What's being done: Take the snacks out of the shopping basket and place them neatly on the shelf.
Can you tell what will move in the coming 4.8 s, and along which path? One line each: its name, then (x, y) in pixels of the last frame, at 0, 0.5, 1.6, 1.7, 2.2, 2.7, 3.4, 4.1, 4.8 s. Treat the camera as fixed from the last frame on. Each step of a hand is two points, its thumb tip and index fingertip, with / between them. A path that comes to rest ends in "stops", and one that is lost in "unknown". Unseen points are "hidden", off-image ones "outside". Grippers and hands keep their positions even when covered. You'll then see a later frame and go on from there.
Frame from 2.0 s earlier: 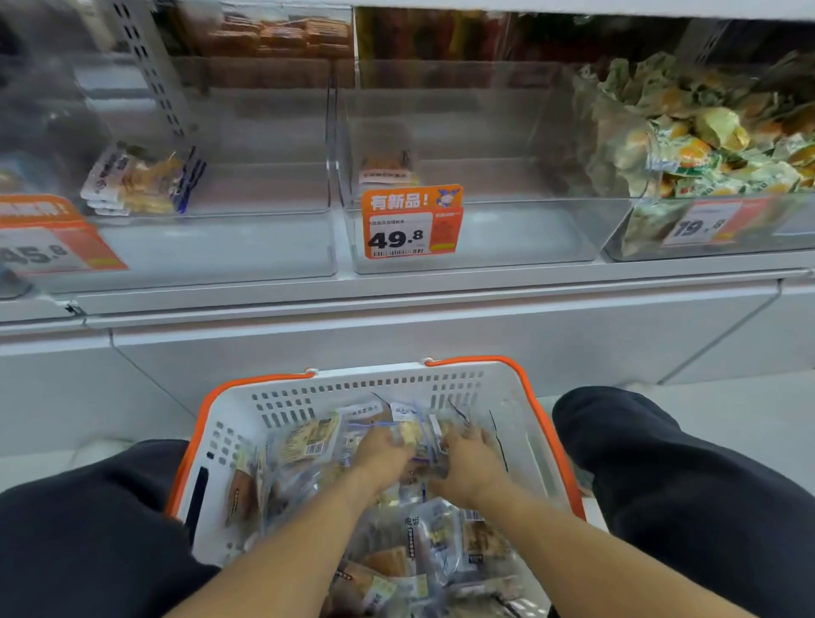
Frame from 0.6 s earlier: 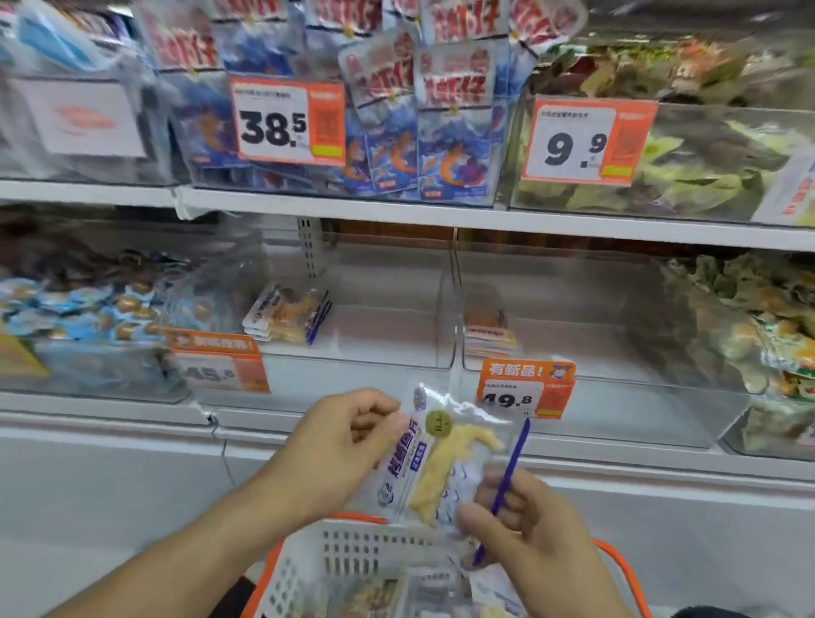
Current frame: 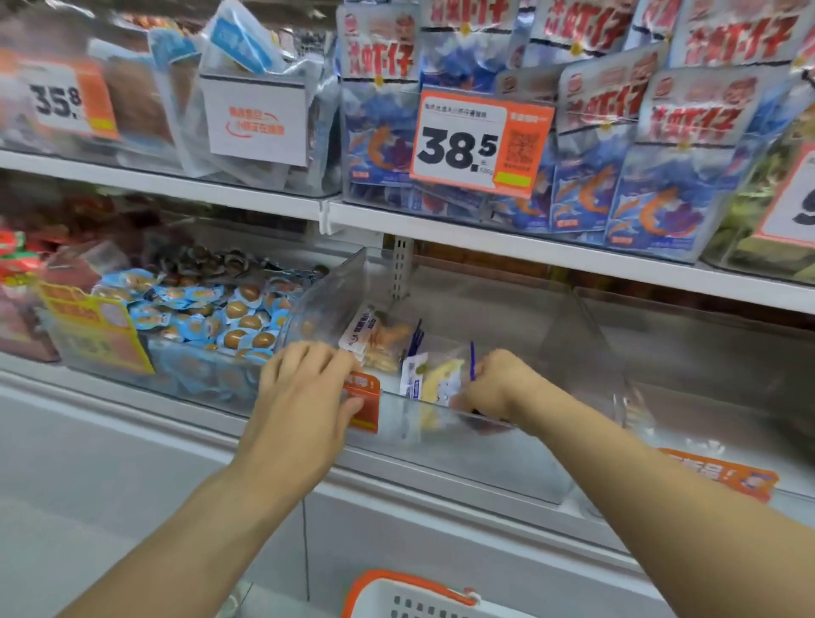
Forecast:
white and blue fish fillet packet: (437, 389) (412, 412) (369, 400) stops
clear packet of orange-brown snack: hidden hidden hidden hidden outside outside outside outside (677, 450)
left hand: (360, 407)/(357, 380) (358, 406)/(350, 383) (359, 389)/(348, 339) (373, 379)/(373, 348) outside outside outside (669, 498)/(619, 388) (634, 475)/(584, 401)
right hand: (465, 405)/(476, 407) (428, 423)/(445, 433) (452, 370)/(458, 364) (476, 427)/(480, 414) outside outside outside outside (706, 492)/(709, 506)

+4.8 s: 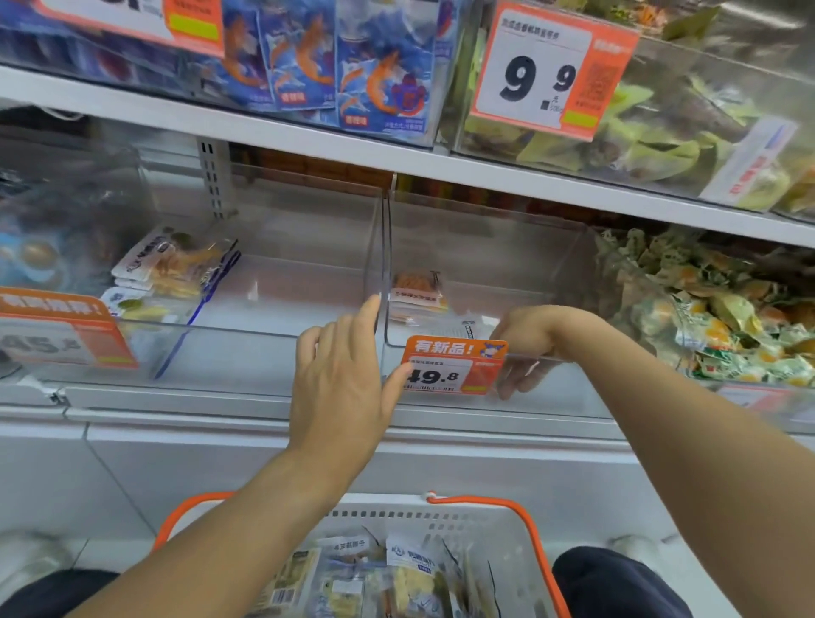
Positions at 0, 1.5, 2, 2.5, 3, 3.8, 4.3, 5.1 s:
white and blue fish fillet packet: hidden outside (387, 534) (393, 466) (224, 273) (148, 313) stops
white and blue fish fillet packet: (414, 573) (414, 573) (414, 573) (414, 573) (414, 573) (414, 573) (404, 578) (351, 583)
left hand: (406, 365)/(365, 305) outside/(330, 599) (386, 527)/(364, 540) (359, 438)/(352, 420) (108, 354)/(76, 290) (96, 323)/(52, 254) outside (351, 513)/(353, 540)
right hand: (482, 368)/(487, 379) outside/(374, 614) (415, 520)/(430, 495) (435, 506)/(462, 428) (247, 291)/(269, 254) (232, 301)/(230, 296) outside/(408, 570) (396, 594)/(376, 589)

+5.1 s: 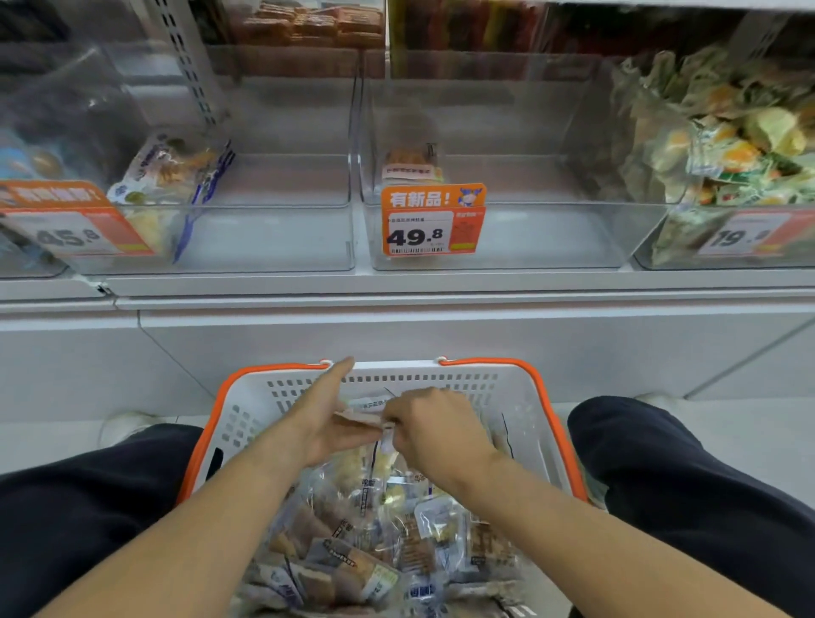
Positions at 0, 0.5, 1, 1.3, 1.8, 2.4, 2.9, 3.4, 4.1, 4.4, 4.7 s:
white and blue fish fillet packet: (372, 422) (409, 354) (237, 131) (163, 139) (153, 212) (143, 209) stops
clear packet of orange-brown snack: hidden (427, 436) (427, 436) (427, 436) (427, 436) (427, 436) (423, 445) (387, 428) (493, 222) (557, 129) (474, 157)
left hand: (363, 368)/(370, 391) (369, 363)/(378, 343) (114, 193)/(95, 156) (102, 231)/(72, 178) (103, 226)/(62, 178) (203, 270)/(217, 266) (377, 491)/(379, 460) (355, 388)/(372, 431) (450, 236)/(436, 216) (441, 226)/(441, 174) (424, 279)/(443, 210)
right hand: (402, 420)/(387, 419) (456, 377)/(446, 367) (281, 214)/(258, 166) (202, 186)/(190, 154) (180, 231)/(192, 218) (354, 365)/(343, 355) (427, 490)/(432, 440) (415, 422)/(399, 424) (504, 287)/(526, 235) (576, 180)/(580, 151) (513, 181)/(509, 165)

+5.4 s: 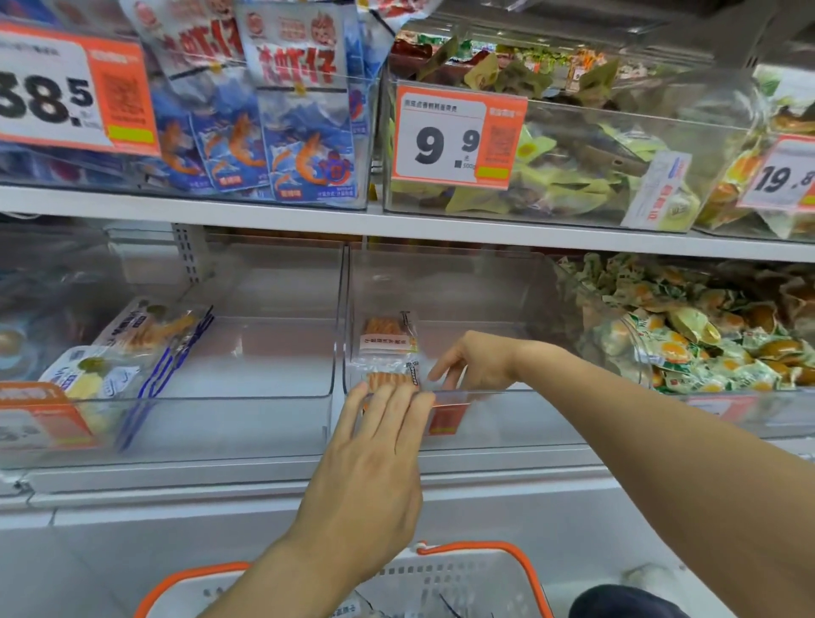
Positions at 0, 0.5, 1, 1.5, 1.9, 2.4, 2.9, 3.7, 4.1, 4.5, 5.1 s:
clear packet of orange-brown snack: hidden hidden outside outside outside (383, 607) (379, 538) (423, 316) (383, 327) (384, 324) (388, 337)
left hand: (409, 484)/(421, 403) (410, 445)/(421, 416) outside outside outside outside/(387, 569) (341, 521)/(345, 545) (373, 421)/(331, 356) (379, 416)/(336, 352) (379, 411)/(333, 351) outside/(398, 599)
right hand: (463, 388)/(434, 380) (482, 490)/(485, 483) outside outside (406, 587)/(423, 592) (421, 593)/(420, 542) (394, 586)/(403, 511) (428, 324)/(438, 322) (383, 346)/(411, 323) (382, 342)/(413, 310) (462, 545)/(471, 530)

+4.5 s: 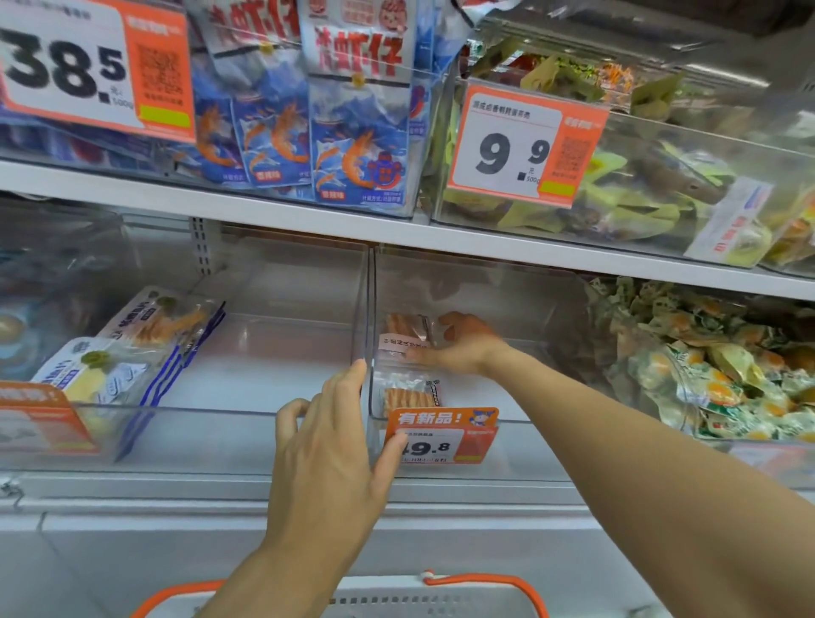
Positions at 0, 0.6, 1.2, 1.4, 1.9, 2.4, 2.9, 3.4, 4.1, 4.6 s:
white and blue fish fillet packet: outside outside outside outside outside (253, 388) (169, 319) (142, 318) stops
left hand: (404, 436)/(359, 367) outside outside outside (355, 609)/(331, 493) (91, 415)/(97, 382) (68, 450)/(74, 394) (79, 445)/(74, 394) (99, 428)/(81, 359) outside
right hand: (405, 355)/(436, 322) (487, 592)/(496, 574) outside outside outside (248, 485)/(306, 391) (164, 334)/(202, 322) (124, 340)/(165, 333) (204, 321)/(192, 313) outside

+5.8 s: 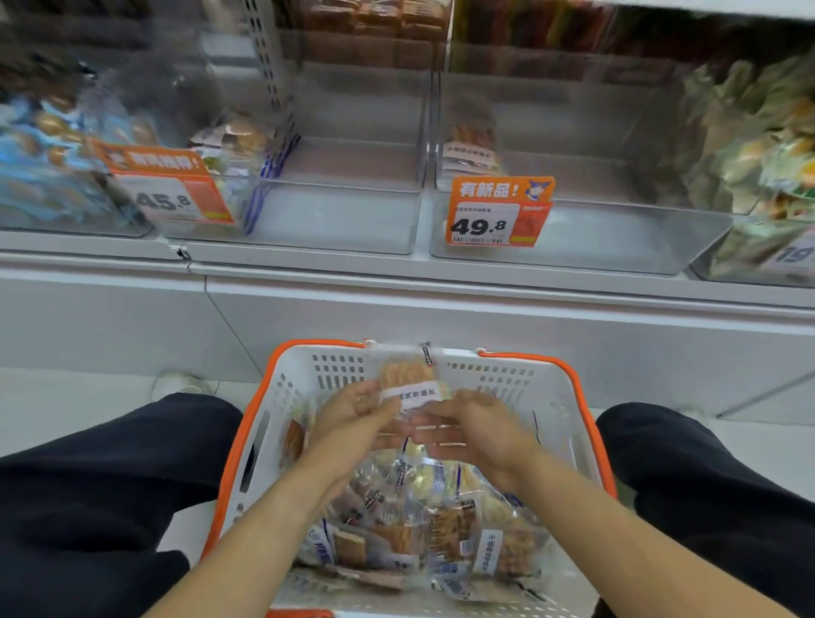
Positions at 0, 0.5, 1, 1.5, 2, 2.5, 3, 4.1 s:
clear packet of orange-brown snack: (410, 380) (458, 326) (708, 76) (537, 146) (513, 149) (476, 149) (476, 149) hidden
clear packet of brown snack with barcode: (451, 531) (451, 531) hidden hidden hidden hidden hidden (461, 451)
left hand: (401, 404)/(388, 386) (419, 357)/(425, 322) (475, 205)/(423, 120) (455, 233)/(419, 171) (454, 236)/(413, 177) (452, 236)/(409, 176) (421, 285)/(423, 261) (425, 416)/(419, 439)
right hand: (426, 408)/(421, 408) (446, 382)/(472, 365) (617, 213)/(641, 192) (555, 197)/(560, 178) (557, 207)/(540, 155) (524, 201)/(511, 165) (549, 294)/(557, 287) (473, 427)/(469, 427)

